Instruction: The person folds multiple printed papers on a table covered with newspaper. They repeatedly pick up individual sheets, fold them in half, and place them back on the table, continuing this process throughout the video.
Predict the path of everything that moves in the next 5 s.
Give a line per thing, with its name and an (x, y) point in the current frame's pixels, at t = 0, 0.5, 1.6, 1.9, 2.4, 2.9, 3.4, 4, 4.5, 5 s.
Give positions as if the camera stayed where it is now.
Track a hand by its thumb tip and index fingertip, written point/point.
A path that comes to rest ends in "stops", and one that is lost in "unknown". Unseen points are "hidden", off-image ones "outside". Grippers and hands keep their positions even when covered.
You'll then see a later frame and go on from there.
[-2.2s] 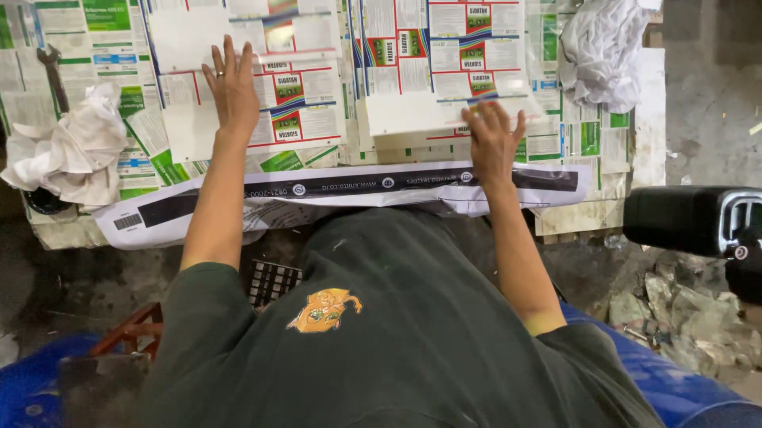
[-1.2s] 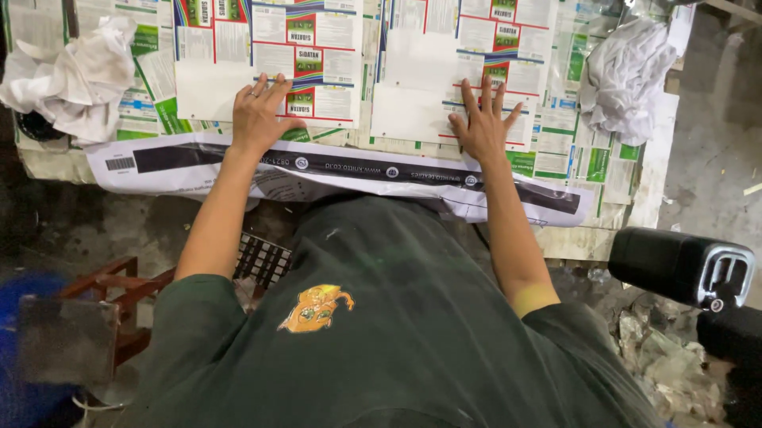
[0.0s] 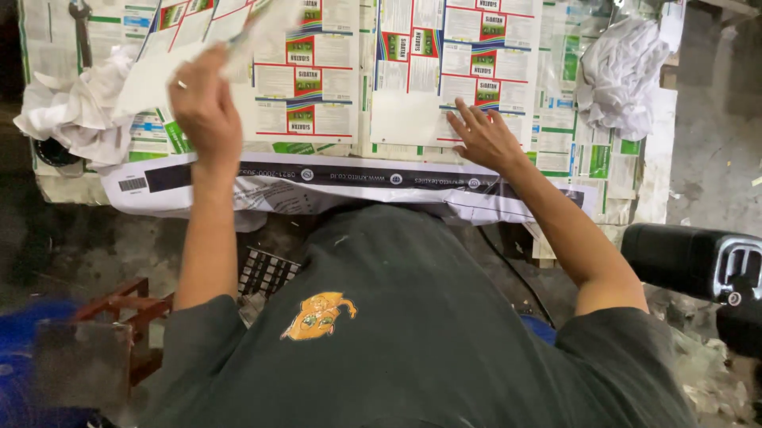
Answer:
printed label sheet: (214, 30) (263, 51) outside outside hidden hidden hidden hidden hidden hidden
printed label sheet: (455, 65) (448, 56) (449, 38) (459, 16) (450, 50) (452, 35) (461, 37) hidden hidden hidden
printed label sheet: (298, 77) (298, 77) (298, 77) (298, 77) (298, 77) (298, 77) (298, 77) (298, 77) (349, 101) (376, 45)
printed label sheet: hidden hidden hidden (443, 100) (443, 100) (443, 100) (443, 100) (443, 100) (443, 100) (516, 80)
left hand: (223, 71)/(223, 45) (292, 130)/(297, 113) (288, 58)/(295, 38) (288, 36)/(287, 3) (312, 137)/(298, 90) (307, 132)/(289, 96) (299, 132)/(288, 102) (302, 158)/(279, 116) (310, 132)/(311, 100) (323, 92)/(332, 72)
right hand: (455, 149)/(451, 113) (459, 131)/(458, 119) (467, 112)/(473, 106) (492, 58)/(490, 62) (438, 141)/(445, 110) (440, 114)/(449, 79) (444, 91)/(465, 47) (439, 135)/(444, 95) (466, 157)/(473, 113) (503, 139)/(505, 137)

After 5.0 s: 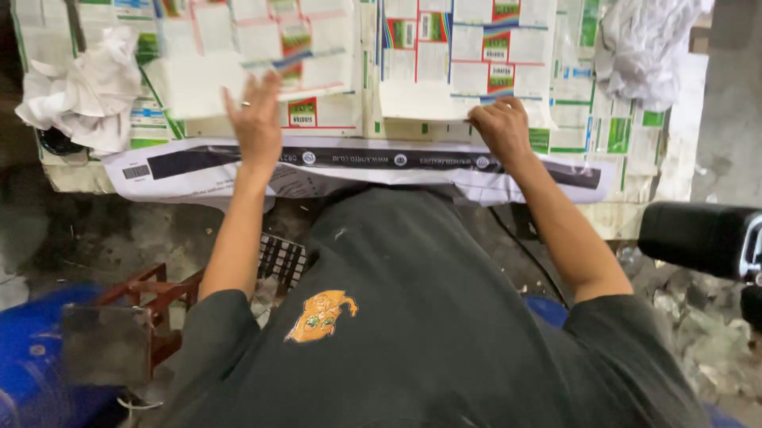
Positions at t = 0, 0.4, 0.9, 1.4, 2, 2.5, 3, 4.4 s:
printed label sheet: (256, 42) (255, 20) outside hidden hidden hidden hidden hidden
printed label sheet: (467, 53) (457, 6) outside outside outside outside outside hidden
printed label sheet: (304, 115) (304, 115) (304, 115) (304, 115) (304, 115) (304, 115) (297, 9) outside
printed label sheet: hidden hidden hidden hidden (472, 4) (472, 4) (472, 4) outside
left hand: (272, 93)/(277, 72) (281, 100)/(288, 78) (280, 40)/(283, 8) (325, 111)/(292, 73) (325, 132)/(289, 79) (320, 125)/(284, 80) (285, 138)/(297, 111) (294, 66)/(293, 35)
right hand: (470, 118)/(470, 115) (479, 95)/(478, 92) (518, 81)/(509, 66) (454, 123)/(460, 87) (449, 79)/(460, 40) (449, 102)/(461, 35) (464, 130)/(468, 95) (500, 115)/(494, 106)

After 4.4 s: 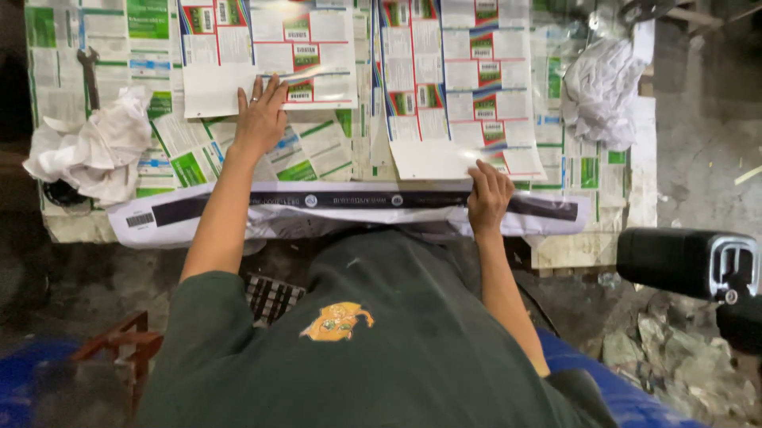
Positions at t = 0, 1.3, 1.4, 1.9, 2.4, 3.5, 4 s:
printed label sheet: (458, 83) (437, 85) (437, 68) (434, 63) hidden hidden hidden
printed label sheet: hidden hidden (417, 165) (417, 165) (432, 121) (297, 138) (237, 122)
left hand: (282, 114)/(284, 86) (377, 173)/(353, 151) (374, 173)/(351, 148) (371, 178)/(344, 142) (369, 158)/(341, 143) (219, 151)/(205, 150) (290, 178)/(258, 140)
right hand: (477, 183)/(471, 173) (432, 160)/(436, 136) (430, 151)/(434, 128) (462, 135)/(496, 115) (495, 147)/(508, 150) (506, 158)/(515, 158) (439, 177)/(461, 146)

